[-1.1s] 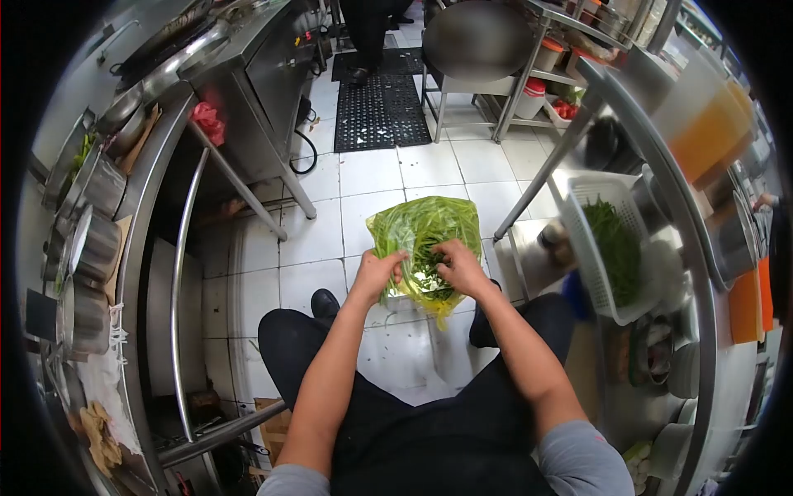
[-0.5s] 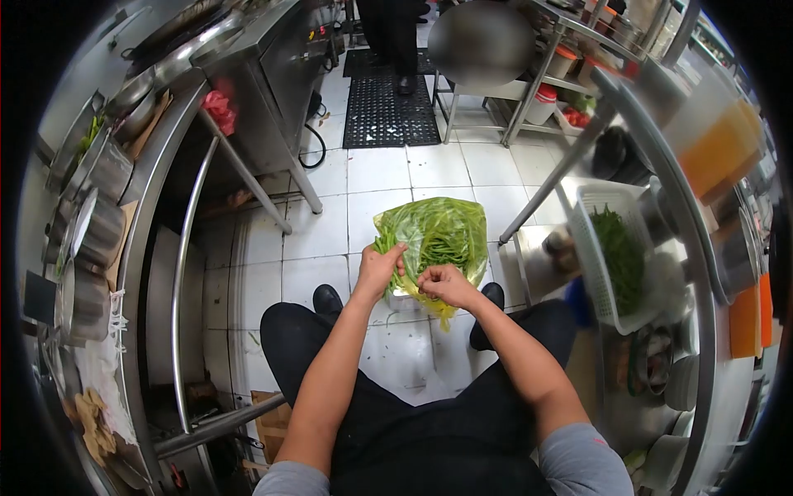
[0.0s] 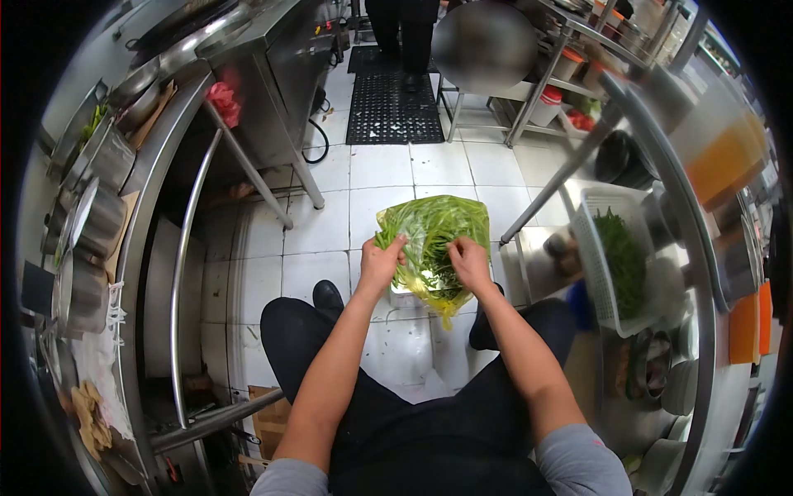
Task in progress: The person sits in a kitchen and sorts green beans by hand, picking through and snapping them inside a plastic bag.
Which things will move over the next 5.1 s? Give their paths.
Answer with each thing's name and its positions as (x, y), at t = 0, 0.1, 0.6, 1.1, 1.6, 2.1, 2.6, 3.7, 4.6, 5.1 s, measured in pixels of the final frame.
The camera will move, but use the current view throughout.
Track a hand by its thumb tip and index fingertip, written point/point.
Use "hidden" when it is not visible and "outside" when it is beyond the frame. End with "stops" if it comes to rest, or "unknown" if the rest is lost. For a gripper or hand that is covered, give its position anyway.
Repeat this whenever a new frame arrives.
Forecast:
bunch of green beans: (392, 248) (391, 248) (404, 261) (423, 260) (423, 265) (394, 252) (395, 251) (419, 267) (402, 254) (392, 256)
left hand: (403, 236)/(406, 244) (399, 235)/(401, 244) (421, 250)/(419, 255) (439, 264)/(435, 257) (433, 270)/(426, 264) (405, 241)/(412, 244) (402, 237)/(408, 242) (432, 269)/(426, 265) (414, 249)/(412, 249) (395, 239)/(401, 246)
right hand: (450, 246)/(452, 246) (443, 251)/(445, 246) (445, 266)/(443, 262) (455, 250)/(454, 241) (451, 266)/(454, 264) (435, 268)/(427, 263) (450, 262)/(447, 254) (445, 264)/(445, 261) (442, 263)/(441, 269) (445, 272)/(442, 267)

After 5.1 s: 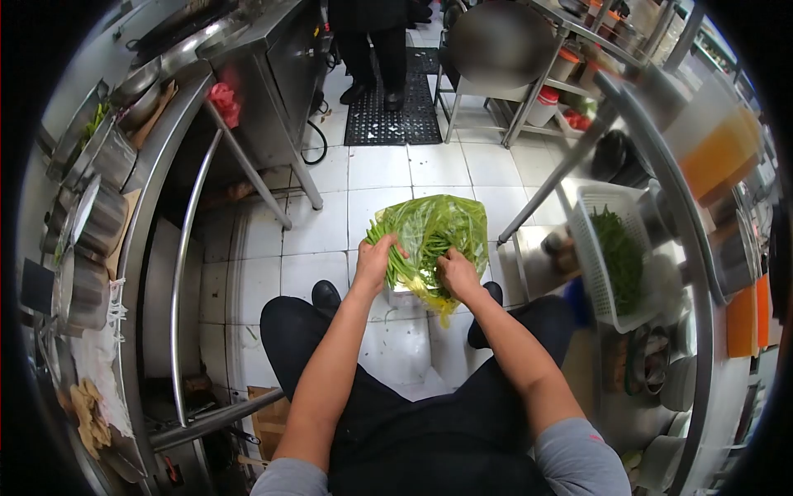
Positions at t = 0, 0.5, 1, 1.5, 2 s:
bunch of green beans: (390, 254) (410, 260) (411, 269) (406, 262) (391, 252)
left hand: (393, 237)/(400, 244) (431, 256)/(428, 253) (432, 271)/(428, 271) (421, 267)/(413, 266) (409, 246)/(405, 251)
right hand: (443, 271)/(440, 266) (448, 249)/(450, 245) (438, 261)/(438, 258) (441, 263)/(441, 255) (426, 279)/(425, 280)

